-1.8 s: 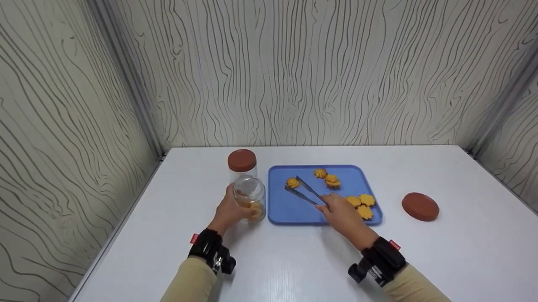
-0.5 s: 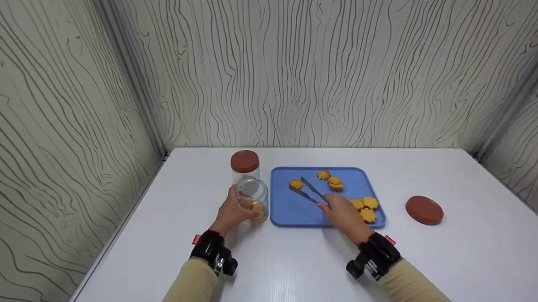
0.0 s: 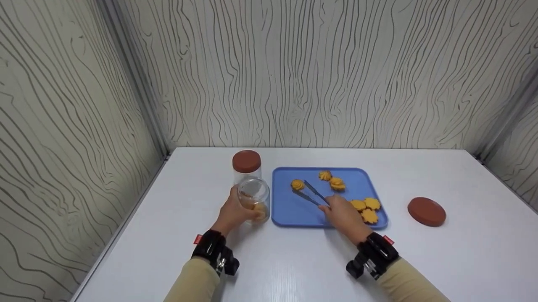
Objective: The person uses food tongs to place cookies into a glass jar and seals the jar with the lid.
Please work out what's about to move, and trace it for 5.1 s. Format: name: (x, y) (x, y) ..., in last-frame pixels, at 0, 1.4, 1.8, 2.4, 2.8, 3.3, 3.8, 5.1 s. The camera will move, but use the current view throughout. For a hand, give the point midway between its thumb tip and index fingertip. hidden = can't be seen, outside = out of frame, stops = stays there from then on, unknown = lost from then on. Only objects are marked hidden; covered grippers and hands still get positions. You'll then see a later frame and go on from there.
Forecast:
metal food tongs: (319, 200) (317, 199) (315, 198) (314, 196) (320, 196) (325, 196) (325, 194) (312, 188)
yellow swirl cookie: (298, 185) (298, 185) (298, 185) (297, 185) (301, 183) (306, 183) (304, 181) (289, 173)
right hand: (328, 216) (325, 216) (323, 213) (323, 211) (327, 212) (333, 212) (333, 210) (323, 203)

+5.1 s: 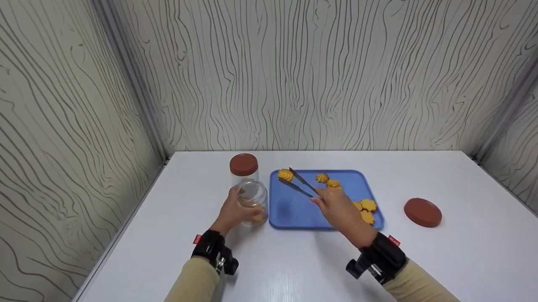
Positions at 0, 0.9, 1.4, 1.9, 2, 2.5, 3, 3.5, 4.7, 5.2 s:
metal food tongs: (308, 190) (293, 194) (284, 196) (278, 197) (275, 197) (282, 196) (295, 193) (308, 194) (351, 193) (360, 194)
yellow swirl cookie: (285, 175) (269, 180) (260, 182) (253, 184) (251, 185) hidden hidden hidden hidden hidden
right hand: (319, 205) (305, 207) (296, 209) (290, 210) (288, 210) (293, 209) (308, 208) (318, 207) (361, 207) (371, 210)

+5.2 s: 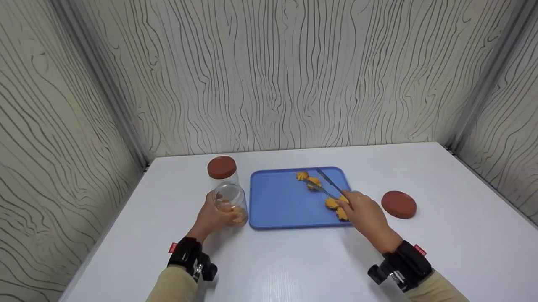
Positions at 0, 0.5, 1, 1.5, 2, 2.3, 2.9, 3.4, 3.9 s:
metal food tongs: (335, 190) (342, 190) (349, 190) (356, 192) (359, 195) (360, 196) stops
right hand: (347, 205) (353, 205) (361, 206) (369, 208) (372, 210) stops

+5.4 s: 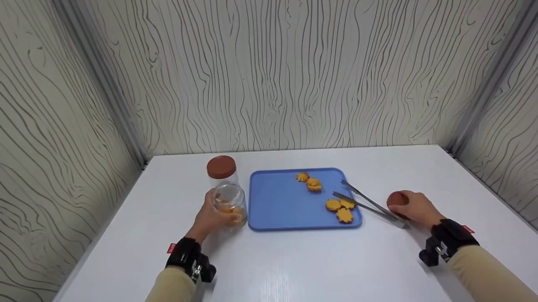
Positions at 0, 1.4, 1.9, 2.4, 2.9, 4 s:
red-brown jar lid: (402, 204) (357, 190) (332, 191) (316, 192) (303, 193) (275, 193)
right hand: (401, 208) (356, 197) (332, 197) (317, 198) (304, 199) (276, 200)

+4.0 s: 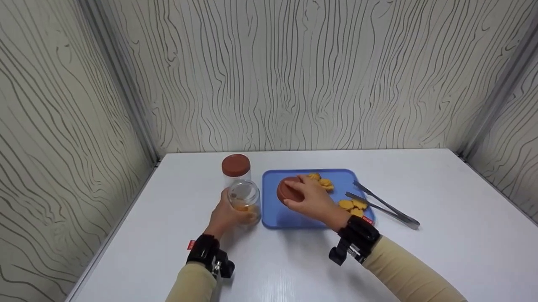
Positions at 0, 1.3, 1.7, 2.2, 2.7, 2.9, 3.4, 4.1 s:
red-brown jar lid: (292, 190) (263, 194) (259, 194) (251, 193) (244, 190) stops
right hand: (292, 198) (264, 203) (259, 203) (251, 203) (242, 201) stops

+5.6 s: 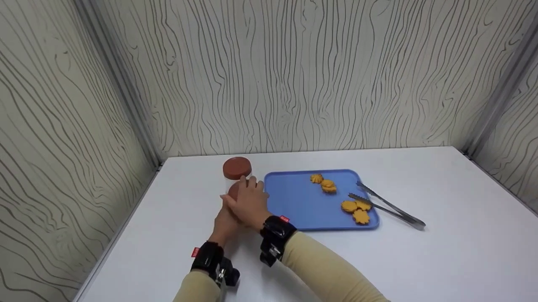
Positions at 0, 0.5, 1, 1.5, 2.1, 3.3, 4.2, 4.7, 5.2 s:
clear jar with cookies: hidden (243, 208) (219, 206) (203, 199) (198, 194) stops
red-brown jar lid: (242, 194) (240, 195) (215, 193) (198, 188) (195, 183) stops
empty clear jar: (236, 180) (236, 180) (236, 180) (236, 180) (236, 180) (245, 198) (245, 206) stops
red-brown jar lid: (237, 168) (237, 168) (237, 168) (237, 168) (236, 168) (243, 184) (244, 193) stops
right hand: (240, 193) (258, 191) (268, 191) (255, 184) (240, 178) (247, 195) (246, 205) (243, 199) (239, 202)

